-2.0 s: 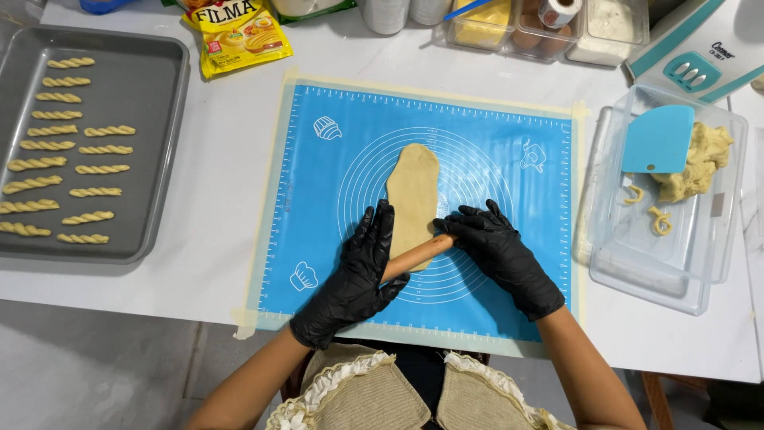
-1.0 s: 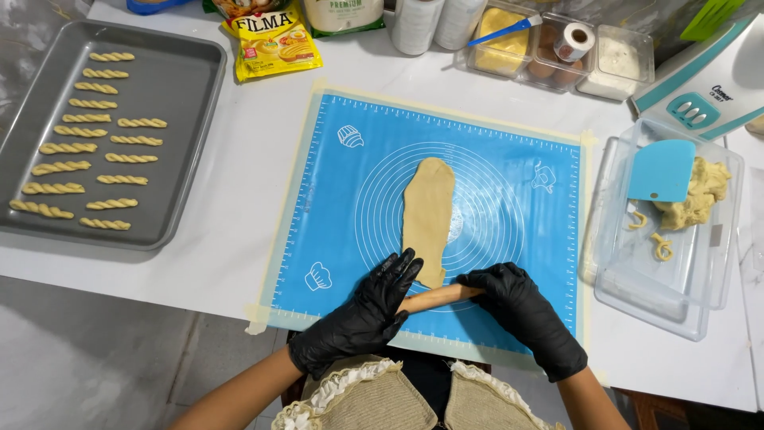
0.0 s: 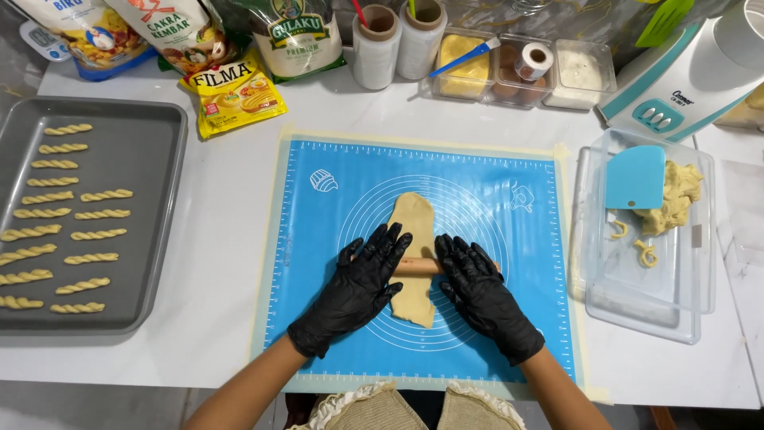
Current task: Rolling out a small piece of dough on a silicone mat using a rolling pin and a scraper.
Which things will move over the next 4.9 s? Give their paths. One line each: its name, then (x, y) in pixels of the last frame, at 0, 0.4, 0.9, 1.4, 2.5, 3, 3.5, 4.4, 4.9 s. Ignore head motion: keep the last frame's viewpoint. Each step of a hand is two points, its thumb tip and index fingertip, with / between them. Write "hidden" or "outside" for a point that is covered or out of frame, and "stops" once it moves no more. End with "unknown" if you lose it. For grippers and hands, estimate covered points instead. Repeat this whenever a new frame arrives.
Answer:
wooden rolling pin: (420, 266) (424, 222) (427, 224) (424, 189) (416, 213) (404, 217) (386, 224) (408, 240) (420, 247)
left hand: (407, 284)/(409, 240) (402, 184)/(414, 148) (410, 215)/(420, 176) (407, 140)/(409, 107) (438, 159)/(447, 132) (415, 151)/(414, 115) (369, 178)/(377, 142) (373, 229)/(377, 210) (418, 199)/(424, 163)
right hand: (439, 285)/(435, 251) (446, 195)/(441, 165) (432, 224)/(434, 190) (439, 158)/(434, 126) (426, 250)/(422, 217) (395, 259)/(401, 215) (368, 277)/(371, 237) (442, 271)/(426, 243) (427, 270)/(440, 225)

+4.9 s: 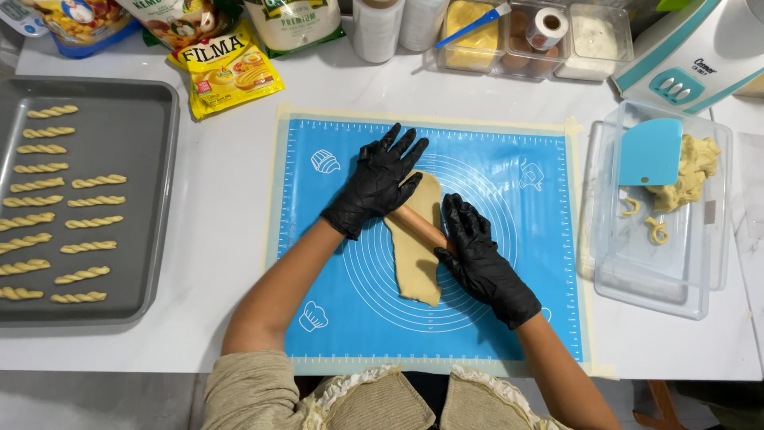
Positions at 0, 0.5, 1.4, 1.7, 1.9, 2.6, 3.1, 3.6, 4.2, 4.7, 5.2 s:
wooden rolling pin: (424, 231) (413, 242) (407, 259) (415, 255) (415, 266) (414, 272) (400, 277) (398, 302) (415, 294) (418, 281) (419, 313)
left hand: (422, 181)/(427, 143) (404, 193)/(403, 154) (353, 267)/(366, 235) (375, 226)/(389, 201) (406, 227)/(413, 193) (429, 210)/(422, 170) (397, 233)/(383, 190) (360, 282)/(362, 240) (351, 301)/(361, 280) (412, 252)/(418, 216) (398, 318)/(415, 283)
right hand: (432, 254)/(445, 207) (407, 293)/(421, 229) (456, 279)/(442, 254) (451, 304)/(443, 266) (434, 310)/(436, 267) (410, 335)/(425, 266) (408, 336)/(406, 287) (417, 343)/(399, 315) (467, 307)/(456, 282) (440, 267)/(437, 225) (437, 336)/(437, 285)

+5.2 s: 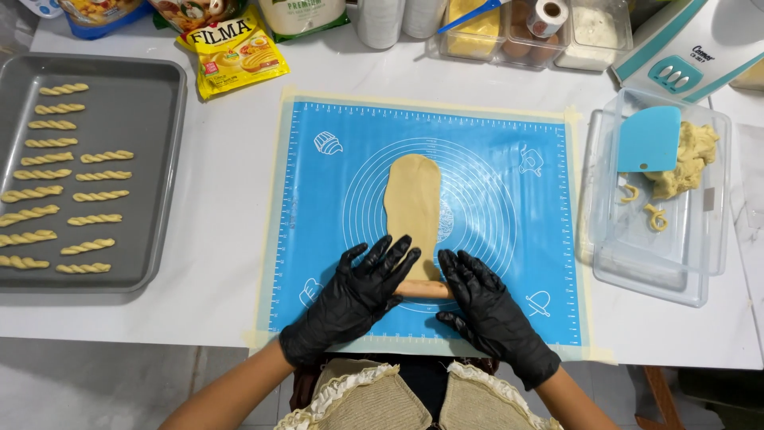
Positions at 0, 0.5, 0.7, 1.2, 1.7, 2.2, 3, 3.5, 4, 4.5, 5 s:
wooden rolling pin: (420, 289) (423, 257) (425, 221) (443, 209) (434, 190) (451, 178) (452, 143) (410, 205) (409, 181) (426, 153) (422, 137)
left hand: (399, 292)/(417, 257) (367, 247)/(393, 228) (384, 213)/(402, 192) (443, 184)/(454, 147) (443, 147)/(434, 107) (457, 121)/(463, 82) (440, 96)/(448, 56) (400, 197)/(386, 152) (380, 159)/(376, 121) (408, 122)/(415, 88) (391, 110)/(385, 69)
right hand: (438, 314)/(439, 262) (461, 283)/(447, 255) (459, 258)/(444, 240) (476, 239)/(467, 210) (449, 231)/(433, 211) (478, 195)/(460, 173) (485, 172)/(475, 139) (458, 229)/(429, 203) (445, 164)/(419, 140) (437, 106)/(424, 82) (460, 164)/(456, 142)

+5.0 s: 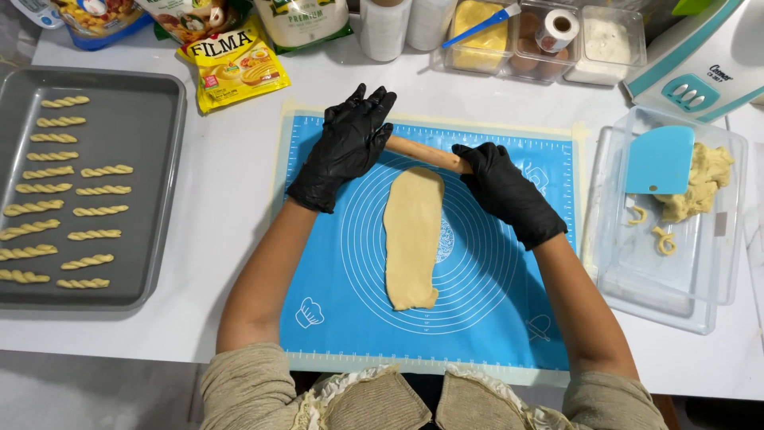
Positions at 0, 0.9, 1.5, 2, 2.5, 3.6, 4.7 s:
wooden rolling pin: (423, 153) (419, 214) (408, 244) (406, 247) (392, 268) (389, 305) (432, 217)
left hand: (389, 128)/(385, 85) (410, 170)/(410, 132) (403, 189)/(401, 149) (406, 197)/(395, 153) (409, 209)/(390, 160) (384, 278)/(357, 228) (404, 195)/(412, 167)
right hand: (461, 178)/(458, 156) (429, 230)/(443, 176) (438, 268)/(426, 233) (414, 294)/(421, 234) (419, 303)/(405, 277) (419, 326)/(421, 278) (472, 212)/(467, 181)

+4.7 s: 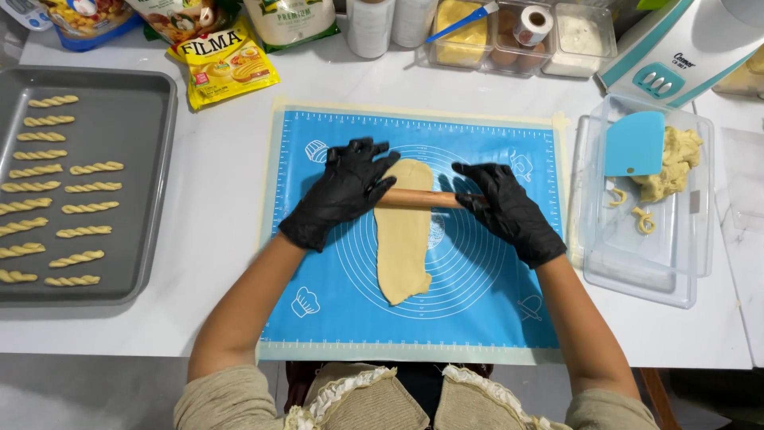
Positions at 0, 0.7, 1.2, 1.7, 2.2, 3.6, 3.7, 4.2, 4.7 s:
wooden rolling pin: (423, 198) (419, 238) (412, 263) (414, 293) (465, 244) (528, 178) stops
teal plastic dough scraper: (634, 145) (634, 145) (634, 145) (634, 145) (634, 145) (634, 145) (627, 129) (582, 114) (446, 160)
left hand: (395, 185)/(401, 157) (403, 251)/(418, 210) (402, 234)/(411, 196) (398, 301)/(414, 261) (349, 207)/(355, 163) (392, 224)/(408, 166) (393, 226)/(410, 170) (405, 218)/(420, 162) (410, 214)/(423, 161)
right hand: (461, 199)/(455, 169) (433, 255)/(438, 211) (441, 248)/(433, 204) (427, 315)/(428, 268) (495, 288)/(492, 252) (616, 141)/(698, 115) (614, 137)/(687, 113) (566, 138)/(629, 76) (435, 171)/(465, 130)

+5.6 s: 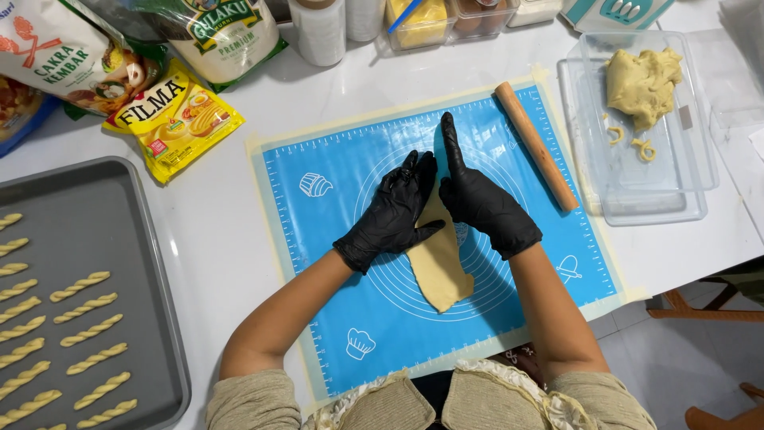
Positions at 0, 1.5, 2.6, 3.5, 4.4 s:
teal plastic dough scraper: (442, 155) (447, 179) (461, 199) (475, 208) (483, 257)
left hand: (448, 231)/(436, 165) (448, 228)/(440, 167) (459, 250)/(451, 177) (460, 274)/(461, 199) (461, 264)/(471, 198)
right hand: (438, 197)/(450, 133) (452, 219)/(459, 145) (468, 236)/(479, 167) (481, 243)/(497, 168) (494, 289)/(502, 213)

